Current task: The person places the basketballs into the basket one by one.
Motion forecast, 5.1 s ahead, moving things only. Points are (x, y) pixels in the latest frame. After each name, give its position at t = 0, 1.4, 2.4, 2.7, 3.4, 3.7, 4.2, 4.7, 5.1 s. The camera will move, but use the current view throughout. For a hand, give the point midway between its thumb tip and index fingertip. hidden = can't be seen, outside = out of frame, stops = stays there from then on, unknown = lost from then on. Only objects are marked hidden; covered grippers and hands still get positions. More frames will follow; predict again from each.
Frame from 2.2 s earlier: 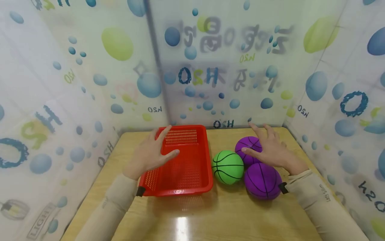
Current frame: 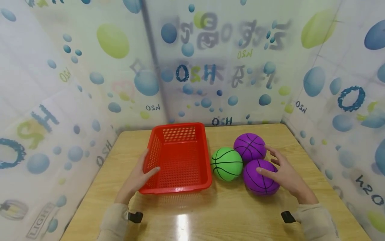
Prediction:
purple basketball: (261, 177) (264, 179) (259, 139) (254, 130) (232, 127) (219, 128) (201, 131) (192, 143) (187, 154)
right hand: (259, 157) (258, 168) (255, 130) (251, 120) (227, 118) (214, 119) (195, 124) (185, 136) (179, 149)

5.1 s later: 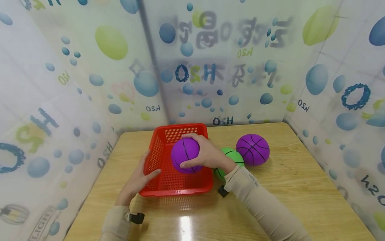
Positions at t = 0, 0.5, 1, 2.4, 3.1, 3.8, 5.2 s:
purple basketball: (187, 156) (187, 166) (184, 173) (189, 165) stops
right hand: (178, 150) (176, 162) (178, 170) (184, 160) (195, 127) (230, 95) (252, 116)

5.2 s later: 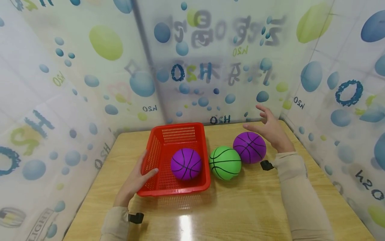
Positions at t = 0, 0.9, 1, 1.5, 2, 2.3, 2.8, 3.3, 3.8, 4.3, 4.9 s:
purple basketball: (250, 148) (250, 148) (250, 148) (248, 148) (250, 148) (250, 147) (249, 147) (250, 147) (252, 140) (250, 129) (239, 122)
right hand: (248, 114) (248, 135) (247, 136) (246, 139) (248, 139) (248, 139) (247, 139) (248, 139) (250, 132) (249, 121) (238, 114)

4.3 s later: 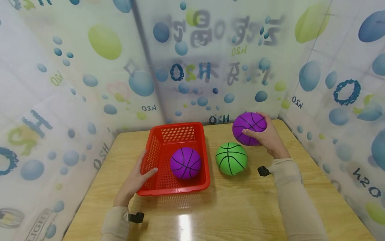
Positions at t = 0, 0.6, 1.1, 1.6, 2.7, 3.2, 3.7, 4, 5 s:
purple basketball: (249, 129) (239, 122) (228, 119) (210, 114) (189, 119) (186, 126) (184, 132) (185, 143) (185, 143)
right hand: (248, 120) (237, 113) (226, 111) (207, 106) (185, 113) (180, 120) (179, 126) (181, 126) (184, 116)

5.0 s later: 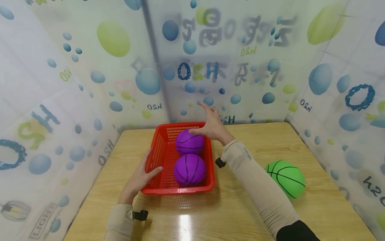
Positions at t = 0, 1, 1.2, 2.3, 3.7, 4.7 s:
green basketball: (286, 179) (286, 179) (286, 179) (286, 179) (282, 180) (270, 160)
right hand: (191, 116) (240, 81) (263, 80) (290, 133) (278, 167) (269, 150)

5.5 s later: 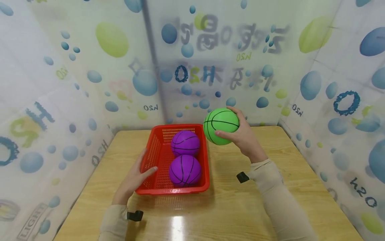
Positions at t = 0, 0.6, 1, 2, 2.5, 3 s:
green basketball: (221, 127) (192, 123) (180, 123) (166, 139) (160, 151) (160, 151)
right hand: (219, 119) (188, 115) (175, 115) (159, 133) (159, 133) (167, 125)

